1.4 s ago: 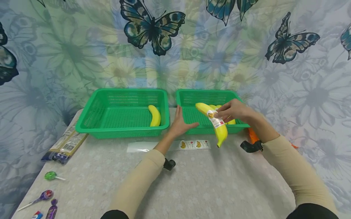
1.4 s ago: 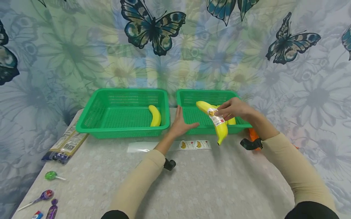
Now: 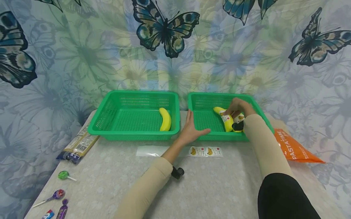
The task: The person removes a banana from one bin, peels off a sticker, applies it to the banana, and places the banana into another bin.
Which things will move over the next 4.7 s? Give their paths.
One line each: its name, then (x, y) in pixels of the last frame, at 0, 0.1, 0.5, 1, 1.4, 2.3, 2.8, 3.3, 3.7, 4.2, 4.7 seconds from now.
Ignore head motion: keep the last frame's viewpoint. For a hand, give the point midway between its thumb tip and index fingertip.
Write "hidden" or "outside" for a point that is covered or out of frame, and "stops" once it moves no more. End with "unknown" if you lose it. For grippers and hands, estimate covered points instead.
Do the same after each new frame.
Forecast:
left hand: (196, 119) (196, 119) (196, 119) (196, 120) (196, 119) (193, 120) (163, 123) (101, 117) (94, 117) (98, 118) unknown
right hand: (221, 114) (221, 114) (222, 115) (223, 115) (222, 111) (215, 113) (209, 116) (208, 120) (207, 123) (207, 123) (189, 116)

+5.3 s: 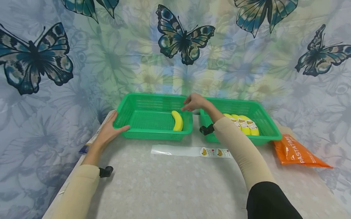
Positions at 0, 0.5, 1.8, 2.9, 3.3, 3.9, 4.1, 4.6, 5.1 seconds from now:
yellow banana: (179, 120) (179, 120) (176, 122) (176, 117) (179, 113) (191, 122) (194, 136) (202, 170) (206, 185)
right hand: (178, 107) (170, 109) (170, 114) (171, 110) (174, 106) (184, 115) (186, 125) (194, 155) (197, 171)

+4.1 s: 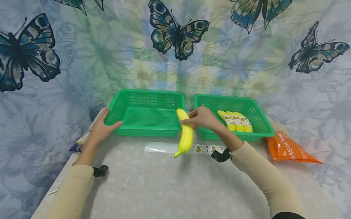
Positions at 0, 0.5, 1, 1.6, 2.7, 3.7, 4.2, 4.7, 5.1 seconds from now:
yellow banana: (187, 133) (195, 167) (198, 182) stops
right hand: (179, 123) (187, 152) (191, 168) (190, 168) (192, 169) (192, 169) (191, 167) (192, 165) (194, 150)

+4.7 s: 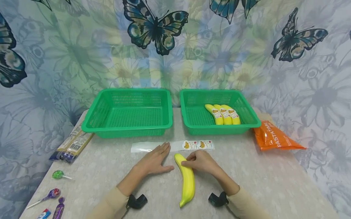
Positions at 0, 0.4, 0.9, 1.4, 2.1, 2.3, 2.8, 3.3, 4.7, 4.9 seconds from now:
white sticker with banana picture: (190, 145) (190, 145) (188, 145) (188, 146) (192, 146) (194, 145) (197, 147) (198, 152) (188, 174) (188, 174)
right hand: (180, 163) (182, 148) (182, 144) (182, 143) (187, 143) (190, 142) (193, 142) (195, 146) (184, 167) (184, 167)

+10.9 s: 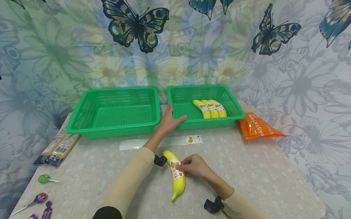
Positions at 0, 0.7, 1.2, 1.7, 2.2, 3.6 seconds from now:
yellow banana: (178, 174) (180, 176) (190, 168) (202, 141) (201, 106) (197, 110)
white sticker with banana picture: (176, 169) (178, 170) (187, 163) (198, 137) (199, 103) (196, 107)
right hand: (173, 167) (174, 168) (183, 160) (193, 132) (195, 101) (192, 106)

